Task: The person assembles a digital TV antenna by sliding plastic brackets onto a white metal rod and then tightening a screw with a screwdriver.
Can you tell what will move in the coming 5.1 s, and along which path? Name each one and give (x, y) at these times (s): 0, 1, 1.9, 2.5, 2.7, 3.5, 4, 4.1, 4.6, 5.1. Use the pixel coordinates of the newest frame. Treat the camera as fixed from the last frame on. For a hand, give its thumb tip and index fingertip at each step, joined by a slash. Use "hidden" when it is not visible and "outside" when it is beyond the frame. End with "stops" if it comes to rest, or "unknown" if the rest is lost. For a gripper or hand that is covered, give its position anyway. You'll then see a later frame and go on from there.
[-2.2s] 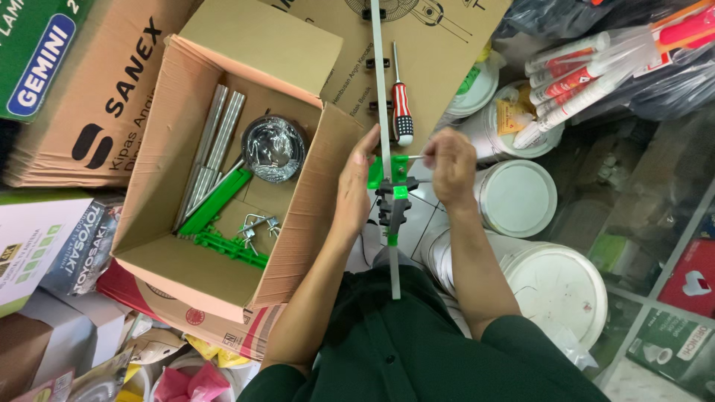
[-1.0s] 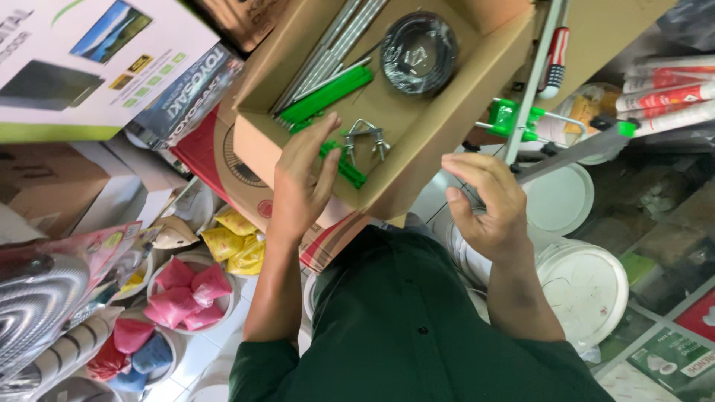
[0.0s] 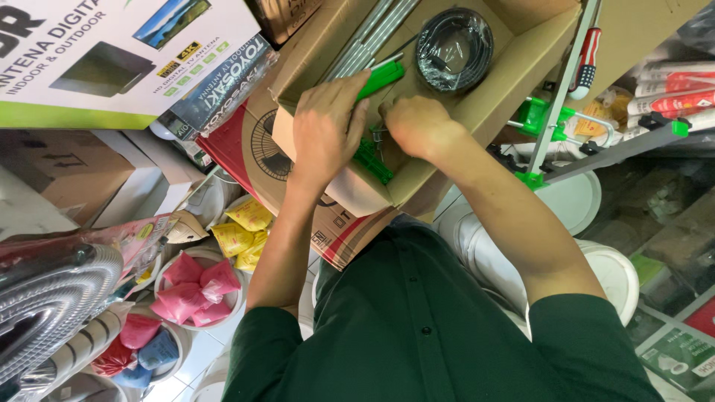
metal U-bolt clamp with wing nuts: (379, 132) (413, 120) (517, 243) (532, 243) (536, 247) (524, 230) (528, 230) (525, 228) (531, 227) (532, 227)
left hand: (364, 104)/(365, 72) (401, 137)/(404, 99) (519, 258)/(528, 231) (535, 246)/(545, 220) (547, 250)/(562, 228) (542, 238)/(535, 211) (560, 238)/(567, 225) (552, 233)/(556, 221) (564, 235)/(570, 221) (565, 236)/(572, 220)
right hand: (395, 122)/(389, 115) (426, 134)/(427, 106) (540, 262)/(547, 244) (551, 254)/(557, 241) (556, 256)/(560, 239) (546, 243)/(552, 239) (559, 234)/(543, 228) (557, 239)/(548, 232) (552, 236)/(546, 229) (573, 237)/(541, 235)

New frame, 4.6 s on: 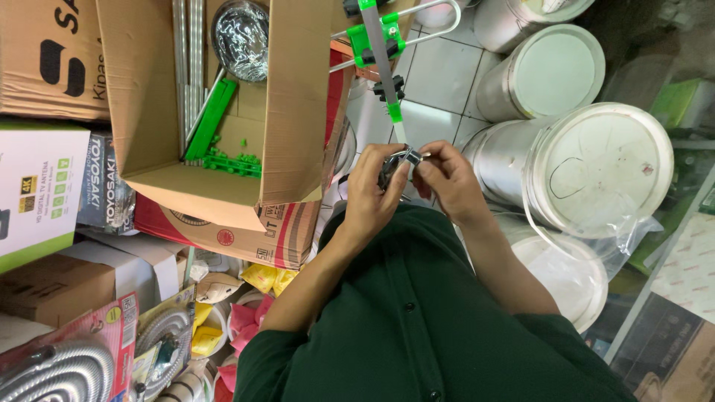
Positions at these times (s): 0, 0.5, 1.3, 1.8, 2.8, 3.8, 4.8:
metal U-bolt clamp with wing nuts: (402, 162) (402, 162) (399, 157) (398, 158) (393, 160) (390, 151) (386, 149)
left hand: (405, 164)/(401, 147) (407, 163)/(402, 145) (404, 158)/(399, 140) (401, 157)/(395, 140) (393, 160)/(393, 142) (383, 154)/(380, 128) (375, 148)/(374, 124)
right hand: (422, 162)/(418, 156) (441, 153)/(417, 165) (421, 159)/(427, 150) (418, 160)/(419, 149) (412, 169)/(417, 157) (429, 161)/(393, 176) (417, 184)/(417, 180)

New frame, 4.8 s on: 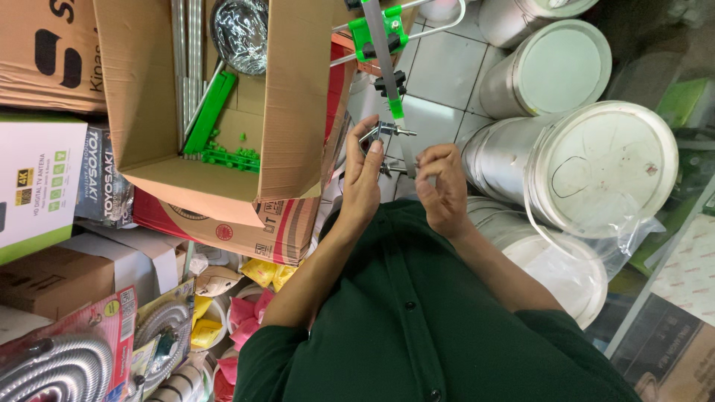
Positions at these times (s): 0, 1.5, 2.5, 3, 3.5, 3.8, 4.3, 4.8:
metal U-bolt clamp with wing nuts: (387, 145) (415, 202) (411, 200) (410, 195) (407, 185) (409, 173) (406, 168) (410, 161)
left hand: (376, 145)/(375, 119) (411, 208)/(409, 183) (410, 198)/(407, 172) (405, 198)/(403, 170) (402, 188)/(395, 156) (400, 174)/(395, 149) (401, 165)/(395, 143) (405, 164)/(398, 136)
right hand: (418, 182)/(418, 177) (425, 190)/(430, 184) (417, 180)/(421, 178) (422, 184)/(419, 178) (419, 171)/(417, 166) (422, 168)/(422, 148) (423, 192)/(426, 179) (424, 185)/(428, 156)

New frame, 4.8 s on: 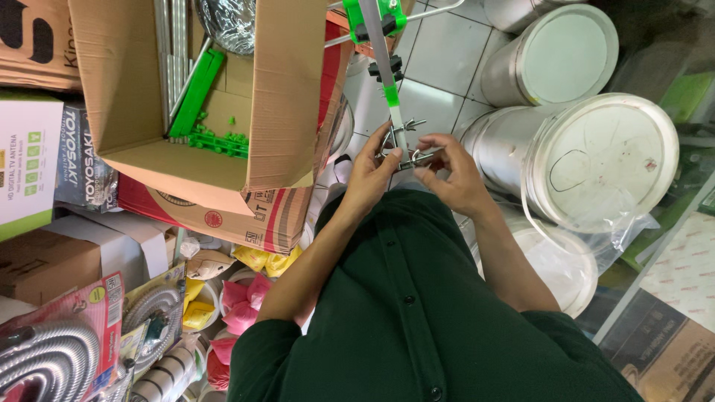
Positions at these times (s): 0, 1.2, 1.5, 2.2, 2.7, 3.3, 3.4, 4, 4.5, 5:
right hand: (418, 173)/(424, 143) (430, 167)/(430, 138) (443, 154)/(435, 137) (424, 174)/(419, 145) (428, 146)/(426, 143) (422, 147)/(423, 145) (423, 159)/(421, 144) (427, 174)/(424, 155) (426, 170)/(424, 149) (426, 168)/(421, 145)

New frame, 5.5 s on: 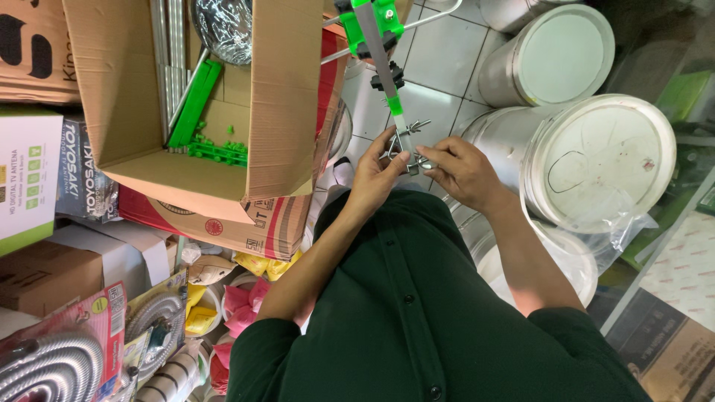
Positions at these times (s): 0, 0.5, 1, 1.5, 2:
right hand: (422, 175)/(418, 150) (421, 158)/(429, 161) (420, 152)/(430, 167) (419, 150)/(431, 168) (424, 156)/(431, 168)

